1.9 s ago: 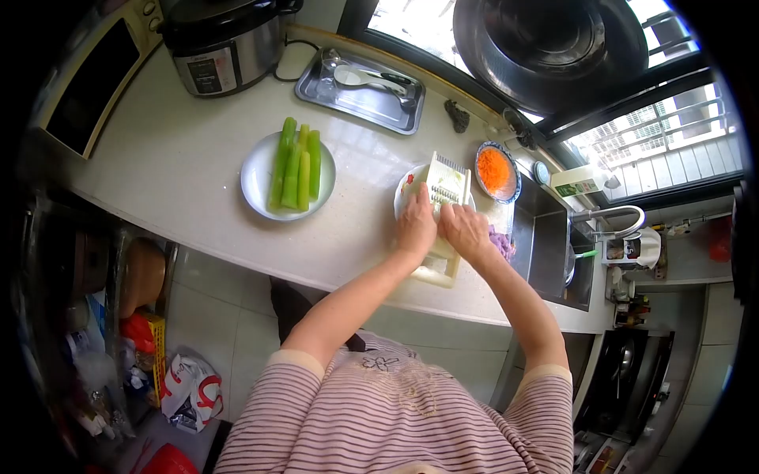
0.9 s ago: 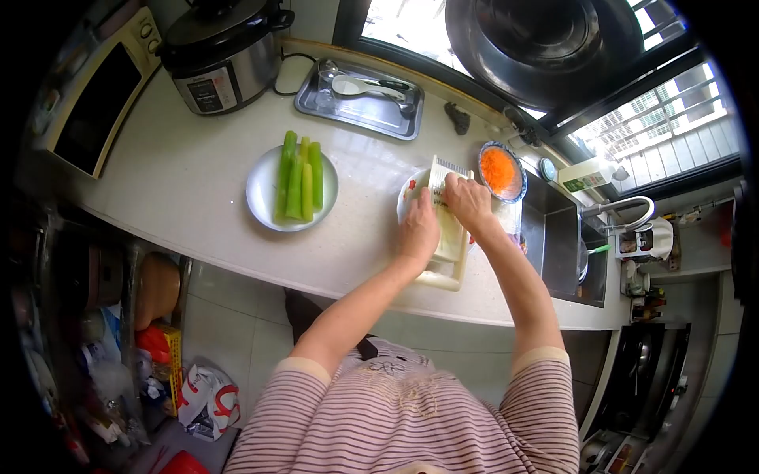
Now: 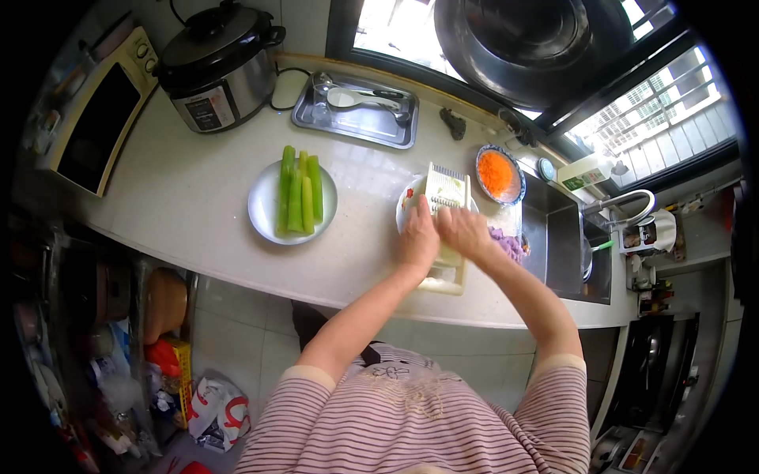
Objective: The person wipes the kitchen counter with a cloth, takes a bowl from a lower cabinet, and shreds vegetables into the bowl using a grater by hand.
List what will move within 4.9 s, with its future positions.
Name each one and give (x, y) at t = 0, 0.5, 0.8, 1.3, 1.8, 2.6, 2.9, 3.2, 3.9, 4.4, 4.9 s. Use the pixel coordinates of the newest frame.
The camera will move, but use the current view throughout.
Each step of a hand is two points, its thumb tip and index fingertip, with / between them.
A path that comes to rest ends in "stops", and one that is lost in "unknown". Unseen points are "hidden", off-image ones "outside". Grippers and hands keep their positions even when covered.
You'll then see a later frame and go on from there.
short green celtuce piece: (443, 196) (443, 195) (449, 213) (448, 205) (447, 198) (449, 214) (448, 216) (446, 217) (443, 221) (443, 225) (444, 212)
right hand: (443, 220)/(449, 221) (449, 194)/(455, 195) (455, 223)/(462, 220) (448, 229)/(453, 229) (447, 204)/(453, 203) (458, 231)/(456, 220) (455, 212)/(452, 197) (455, 221)/(449, 205) (452, 234)/(445, 212) (455, 241)/(449, 225) (454, 220)/(450, 204)

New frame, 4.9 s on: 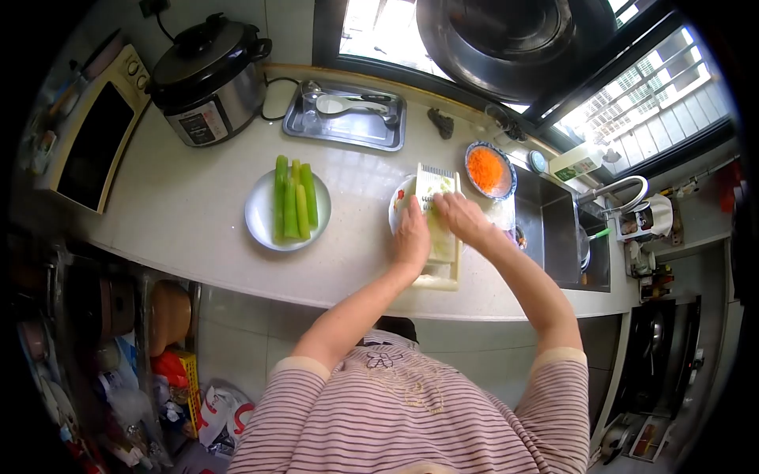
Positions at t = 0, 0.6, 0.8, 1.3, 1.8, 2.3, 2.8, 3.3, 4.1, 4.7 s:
cream plastic grater: (438, 228) (437, 227) (437, 225) (437, 227) (437, 228) (438, 227) (440, 227) (474, 234) stops
short green celtuce piece: (435, 211) (436, 197) (435, 223) (432, 214) (436, 215) (472, 228) (469, 250) (508, 250) (504, 258) (502, 253)
left hand: (423, 217)/(414, 198) (423, 216)/(412, 196) (423, 215)/(412, 196) (423, 218)/(413, 197) (424, 216)/(413, 195) (435, 223)/(432, 205) (428, 207)/(426, 200) (409, 198)/(410, 197) (453, 206)/(456, 196) (469, 252)/(476, 238)
right hand: (445, 218)/(440, 203) (444, 206)/(442, 196) (445, 235)/(445, 228) (442, 220)/(444, 216) (445, 222)/(442, 210) (483, 224)/(470, 220) (453, 249)/(464, 251) (494, 250)/(504, 249) (491, 259)/(500, 256) (489, 254)/(498, 251)

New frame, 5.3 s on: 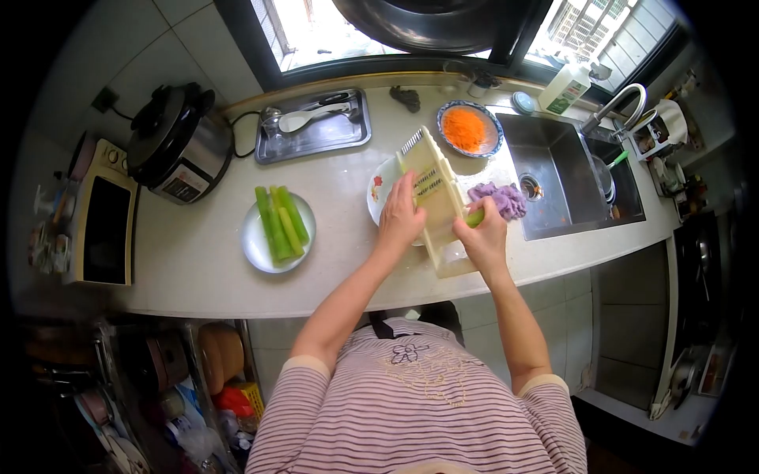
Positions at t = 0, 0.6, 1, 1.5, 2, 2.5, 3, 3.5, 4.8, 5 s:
cream plastic grater: (436, 201) (430, 188) (424, 194) (415, 201) stops
short green celtuce piece: (474, 217) (463, 214) (469, 211) (422, 189) (415, 179) (413, 176) (414, 183) hidden (422, 174) (420, 168)
left hand: (417, 205)/(411, 173) (405, 194)/(407, 187) (404, 196)/(401, 188) (398, 202)/(392, 186) stops
right hand: (458, 220)/(473, 214) (449, 214)/(464, 206) (448, 208)/(460, 209) (423, 197)/(430, 186) (420, 184)/(423, 179) (422, 183)/(421, 180) (423, 190)/(422, 188) (421, 179)/(421, 177) (432, 181)/(426, 172) (430, 176)/(423, 169)

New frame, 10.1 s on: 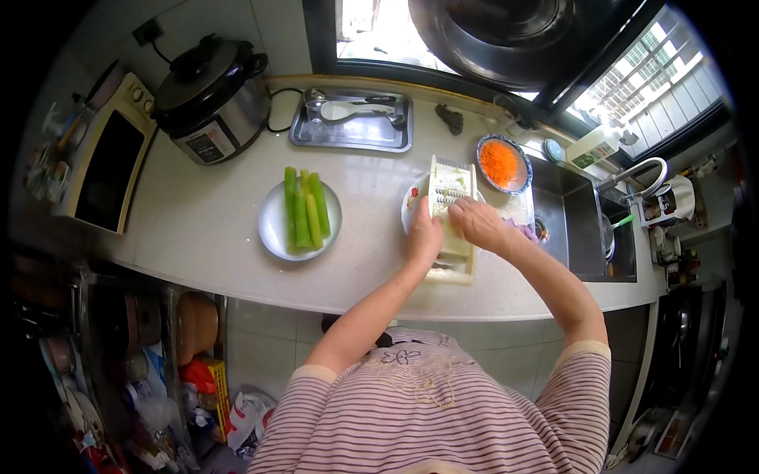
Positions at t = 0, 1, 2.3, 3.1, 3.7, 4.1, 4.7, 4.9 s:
left hand: (437, 217)/(427, 197) (438, 216)/(427, 196) (440, 216)/(426, 196) (439, 217)/(426, 196) (438, 216)/(428, 197) (437, 216)/(427, 196) (429, 214)/(414, 195) (381, 208)/(373, 199)
right hand: (458, 219)/(458, 215) (460, 203)/(458, 198) (463, 197)/(461, 194) (468, 197)/(469, 197) (468, 196)/(468, 193) (464, 198)/(463, 196) (457, 205)/(458, 203) (454, 213)/(454, 210)

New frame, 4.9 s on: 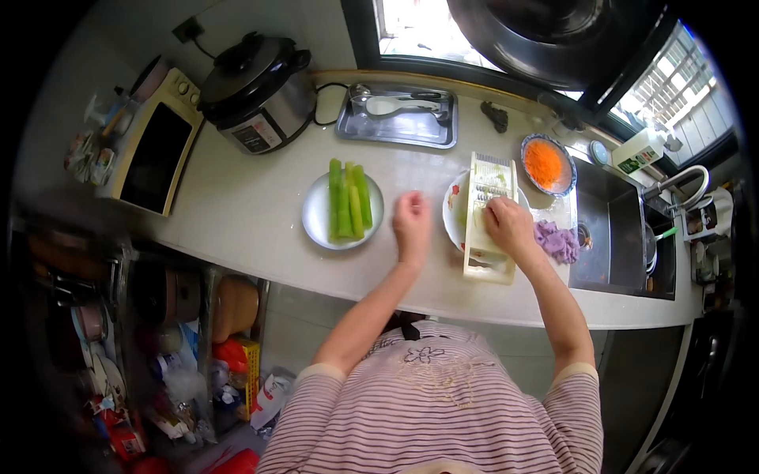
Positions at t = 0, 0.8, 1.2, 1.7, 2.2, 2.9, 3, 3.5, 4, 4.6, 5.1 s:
long thick green celtuce stalk: (338, 198) (338, 198) (334, 173) (514, 210) (502, 230) (498, 225) (497, 222) (516, 234) (518, 233) (505, 210) (500, 217)
left hand: (421, 203)/(413, 193) (326, 196)/(317, 188) (344, 183)/(331, 177) (477, 209)/(467, 189) (478, 218)/(464, 187) (478, 216)/(464, 184) (478, 219)/(465, 187) (500, 185)/(503, 180) (462, 194)/(461, 192) (480, 210)/(469, 186) (479, 209)/(467, 182)
right hand: (493, 211)/(493, 208) (497, 220)/(497, 217) (466, 228)/(465, 215) (510, 237)/(521, 205) (507, 250)/(508, 221) (504, 248)/(505, 223) (503, 244)/(504, 218) (513, 243)/(522, 223) (516, 244)/(520, 223) (509, 234)/(511, 210) (511, 235)/(508, 214)

